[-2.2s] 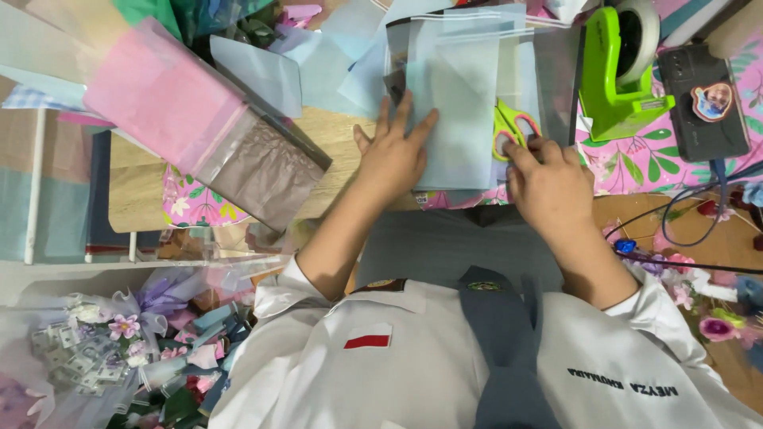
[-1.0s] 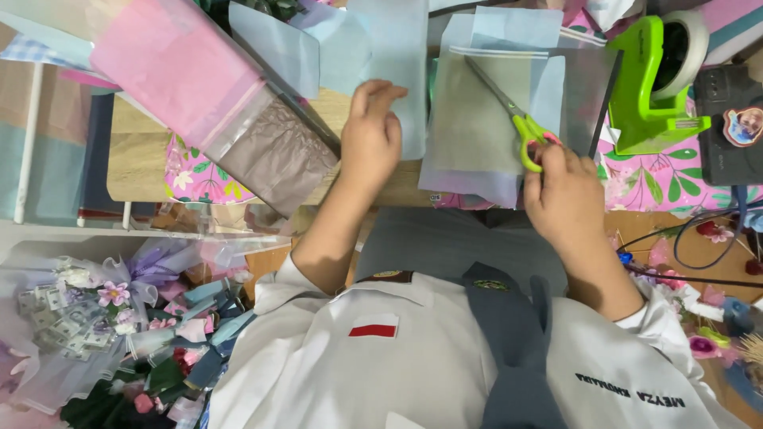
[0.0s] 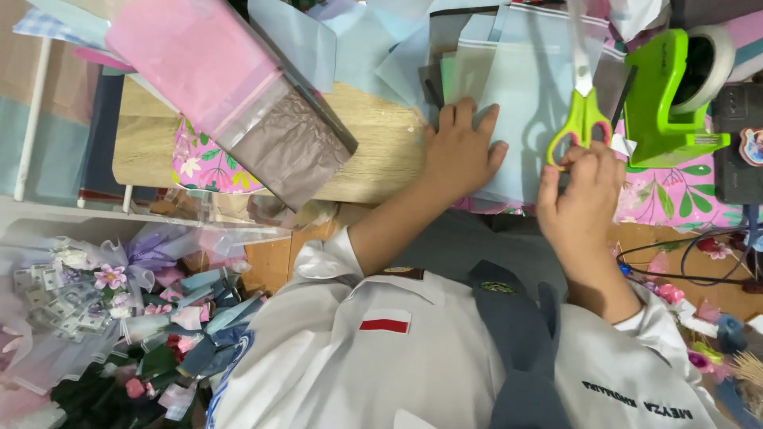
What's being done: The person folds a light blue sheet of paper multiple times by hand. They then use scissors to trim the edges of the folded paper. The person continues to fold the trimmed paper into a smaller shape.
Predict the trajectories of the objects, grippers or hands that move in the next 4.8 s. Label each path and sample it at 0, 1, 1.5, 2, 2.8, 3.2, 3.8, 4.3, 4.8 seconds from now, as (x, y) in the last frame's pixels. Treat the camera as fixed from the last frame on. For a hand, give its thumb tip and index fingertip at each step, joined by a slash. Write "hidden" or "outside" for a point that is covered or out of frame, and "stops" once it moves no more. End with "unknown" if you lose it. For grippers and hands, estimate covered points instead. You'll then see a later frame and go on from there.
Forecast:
green-handled scissors: (582, 98) (547, 152) stops
light blue paper sheet: (403, 62) (388, 38) (412, 38) (425, 120) (552, 147) (541, 167) (540, 147) (433, 149) (414, 242)
light blue sheet with white-striped edge: (531, 107) (529, 78) stops
left hand: (502, 146)/(492, 108) (425, 103)/(403, 63) (391, 38)/(376, 6) (388, 146)/(385, 131) (427, 175)/(435, 180) (467, 167)/(478, 149) (497, 180)/(494, 174) (496, 219)/(498, 210) (499, 312)/(502, 286)
right hand: (552, 165)/(568, 161) (502, 184)/(518, 159) (476, 197)/(494, 159) (500, 200)/(501, 143) (596, 169)/(649, 133) (598, 188)/(633, 143) (596, 201)/(645, 166) (534, 265)/(559, 258) (598, 353)/(539, 317)

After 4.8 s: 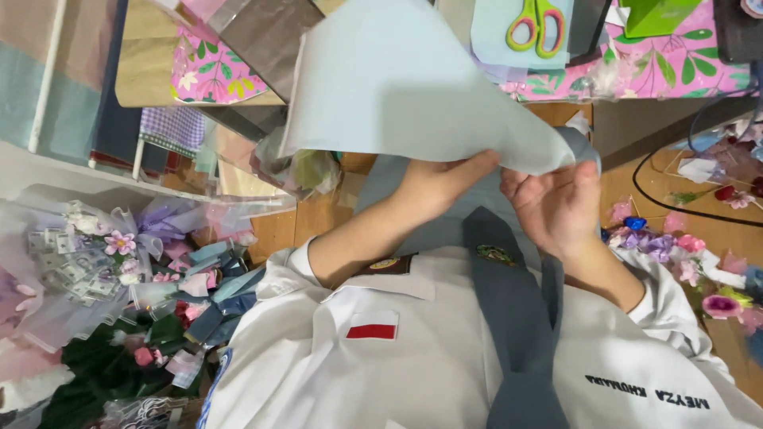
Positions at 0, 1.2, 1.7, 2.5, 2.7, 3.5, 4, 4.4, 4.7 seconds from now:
light blue paper sheet: (405, 95) (497, 146) (504, 153) (517, 148) (501, 145) (491, 162) (474, 199) (464, 200) (468, 207)
left hand: (494, 153)/(496, 133) (489, 213)/(483, 210) (480, 211)/(478, 218) (446, 166)/(449, 170) (420, 148)/(422, 162) (420, 175)/(417, 179) (485, 189)/(485, 193) (489, 175)/(490, 171) (497, 182)/(497, 177)
right hand: (597, 161)/(535, 145) (500, 204)/(516, 186) (495, 215)/(515, 186) (509, 206)/(522, 196) (519, 208)/(525, 222) (556, 190)/(558, 194) (508, 202)/(494, 194) (495, 183)/(506, 179) (490, 186)/(502, 186)

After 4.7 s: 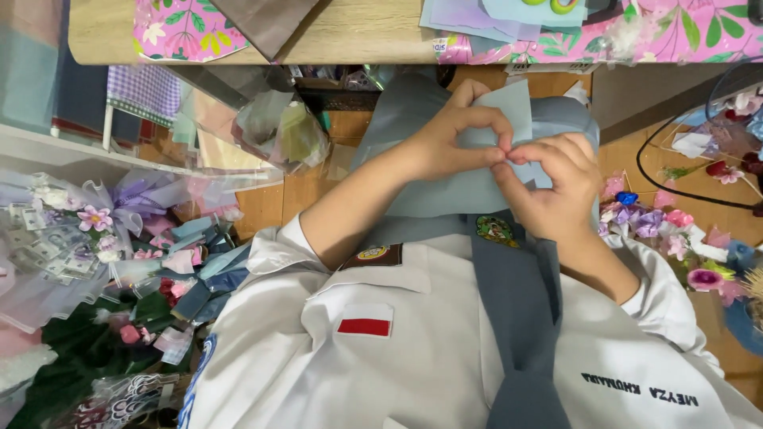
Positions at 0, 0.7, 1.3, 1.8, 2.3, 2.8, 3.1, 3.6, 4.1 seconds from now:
light blue paper sheet: (471, 181) (481, 171) (473, 174) (475, 150) (483, 135) (492, 132) (528, 149) (507, 168) (531, 140)
left hand: (504, 153)/(503, 148) (485, 130)/(503, 100) (488, 150)/(482, 139) (492, 113)/(489, 96) (489, 99)/(490, 90) (507, 95)/(498, 74) (514, 157)/(507, 117) (412, 187)/(405, 176) (358, 145)/(348, 105)
right hand: (496, 157)/(511, 157) (553, 134)/(558, 136) (583, 128)/(587, 130) (677, 38)/(714, 40) (601, 53)/(634, 33) (665, 80)/(594, 61) (601, 118)/(623, 119) (625, 125)/(627, 147) (691, 104)/(698, 106)

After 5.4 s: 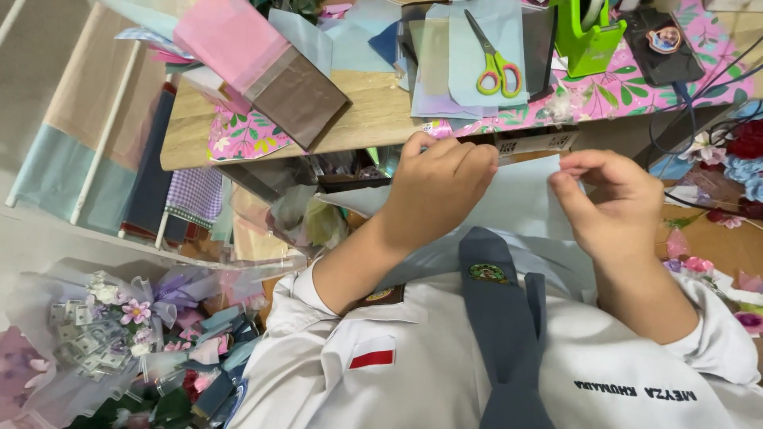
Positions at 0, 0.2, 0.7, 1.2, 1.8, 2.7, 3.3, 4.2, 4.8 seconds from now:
light blue paper sheet: (507, 203) (496, 218) (512, 229) (504, 207) (508, 214) (494, 211) (479, 217) (495, 199) (483, 220)
left hand: (484, 151)/(480, 166) (471, 157)/(483, 163) (514, 183)/(508, 183) (503, 193)/(504, 187) (504, 183)/(511, 189) (509, 187)/(513, 193) (480, 161)/(485, 167) (495, 196)/(492, 179) (511, 191)/(484, 190)
right hand: (557, 171)/(565, 163) (560, 174)/(565, 171) (546, 195)/(544, 191) (526, 191)/(528, 193) (525, 188)/(526, 194) (523, 192)/(527, 197) (550, 180)/(554, 186) (545, 170)/(546, 171) (508, 190)/(513, 188)

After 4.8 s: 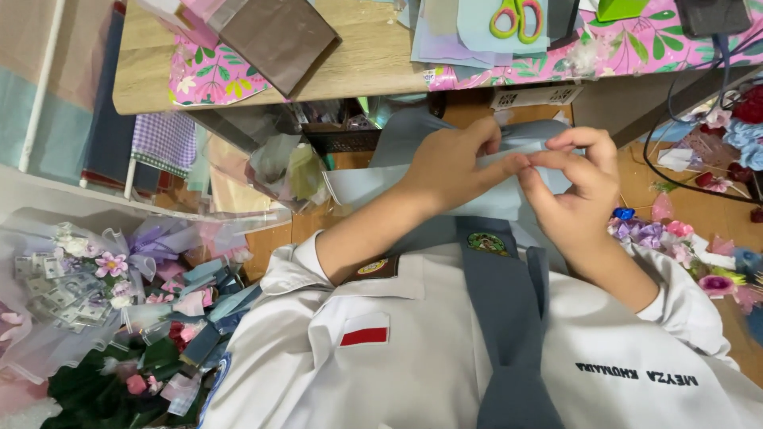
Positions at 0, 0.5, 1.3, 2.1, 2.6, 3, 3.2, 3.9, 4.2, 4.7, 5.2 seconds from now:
light blue paper sheet: (489, 191) (467, 184) (490, 132) (484, 123) (525, 107) (536, 115) (552, 105) (495, 72) (503, 68) (527, 60) (528, 117)
left hand: (526, 160)/(492, 155) (492, 140)/(483, 140) (502, 90)/(494, 91) (474, 75)/(470, 83) (488, 117)/(480, 106) (474, 128)/(473, 107) (461, 120)/(455, 118) (446, 92)/(431, 67) (441, 108)/(462, 105) (464, 111)/(466, 79) (506, 135)/(504, 137)
right hand: (520, 158)/(527, 156) (579, 103)/(586, 99) (581, 71)/(583, 61) (563, 123)/(543, 75) (596, 96)/(606, 92) (644, 88)/(657, 89) (673, 75)/(683, 77) (642, 121)/(729, 69) (516, 140)/(507, 103) (507, 132)/(509, 112) (529, 149)/(528, 128)

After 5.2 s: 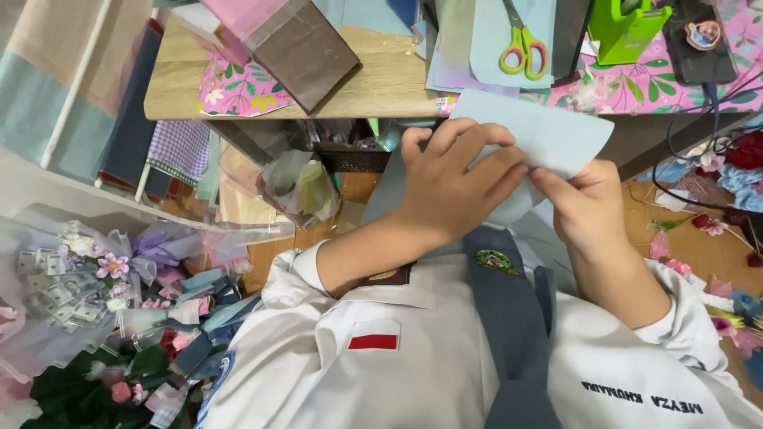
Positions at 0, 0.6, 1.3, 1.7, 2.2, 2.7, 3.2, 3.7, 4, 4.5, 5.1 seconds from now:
light blue paper sheet: (536, 143) (530, 161) (528, 158) (538, 180) (537, 173) (528, 173) (533, 159) (512, 188) (492, 176) (441, 189) (521, 143)
left hand: (517, 155)/(516, 157) (500, 178)/(503, 180) (495, 175)/(495, 184) (502, 192)/(501, 199) (500, 165)/(496, 179) (449, 130)/(452, 139) (470, 159)/(477, 150) (524, 220)/(504, 183) (508, 188)/(470, 176) (479, 168)/(463, 158) (522, 137)/(519, 133)
right hand: (535, 174)/(535, 154) (526, 185)/(523, 176) (529, 192)/(527, 182) (531, 194)/(524, 186) (542, 184)/(535, 182) (579, 184)/(568, 178) (589, 187)/(577, 176) (544, 189)/(536, 185) (506, 193)/(509, 187) (571, 141)/(598, 119) (598, 77)/(602, 72)

